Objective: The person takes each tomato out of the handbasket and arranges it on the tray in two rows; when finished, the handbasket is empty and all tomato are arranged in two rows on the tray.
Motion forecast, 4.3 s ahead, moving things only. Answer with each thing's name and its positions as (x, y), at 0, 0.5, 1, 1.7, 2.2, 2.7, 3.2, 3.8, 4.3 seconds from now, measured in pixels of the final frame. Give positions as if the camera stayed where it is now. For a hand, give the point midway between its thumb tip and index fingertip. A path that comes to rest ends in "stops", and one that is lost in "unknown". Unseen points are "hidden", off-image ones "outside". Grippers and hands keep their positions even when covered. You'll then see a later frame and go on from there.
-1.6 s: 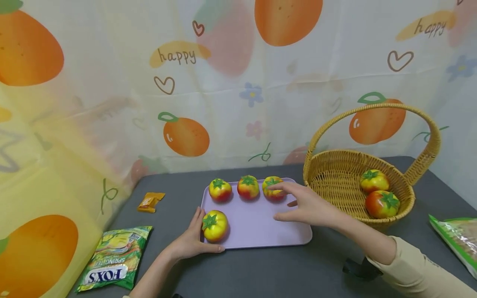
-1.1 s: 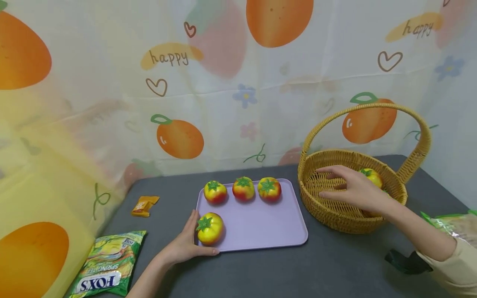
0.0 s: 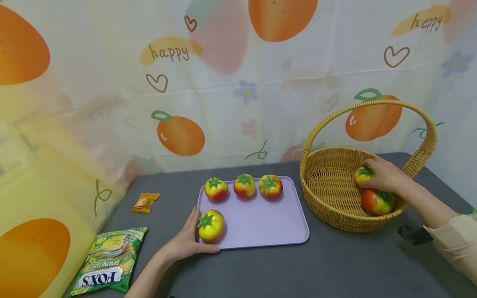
yellow-red tomato: (366, 176) (359, 175) (346, 179) (332, 180) (315, 186) (273, 206) (259, 214) (254, 217) (250, 220)
right hand: (354, 175) (347, 173) (334, 176) (322, 177) (305, 185) (264, 204) (249, 212) (245, 216) (241, 219)

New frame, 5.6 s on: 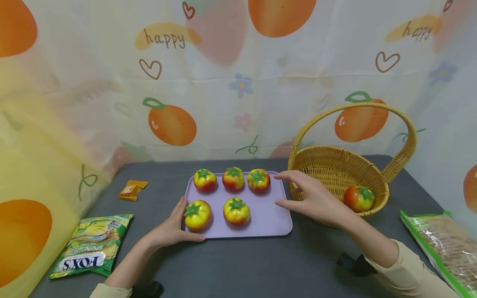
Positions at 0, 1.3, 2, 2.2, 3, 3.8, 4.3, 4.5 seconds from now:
red-green tomato: (359, 199) (356, 199) (352, 197) (347, 196) (322, 189) (304, 183) (283, 196) (277, 204)
right hand: (270, 190) (342, 197) (340, 195) (334, 194) (315, 186) (296, 182) (275, 195) (268, 203)

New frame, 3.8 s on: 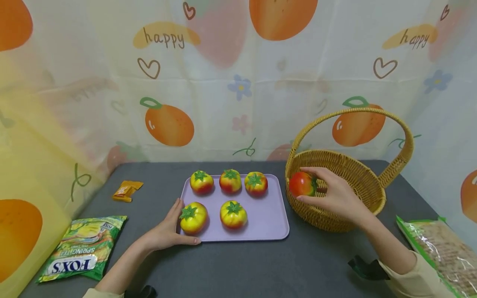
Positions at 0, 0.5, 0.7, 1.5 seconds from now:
red-green tomato: (303, 185) (281, 199) (276, 206) (270, 215)
right hand: (294, 185) (273, 198) (266, 206) (259, 214)

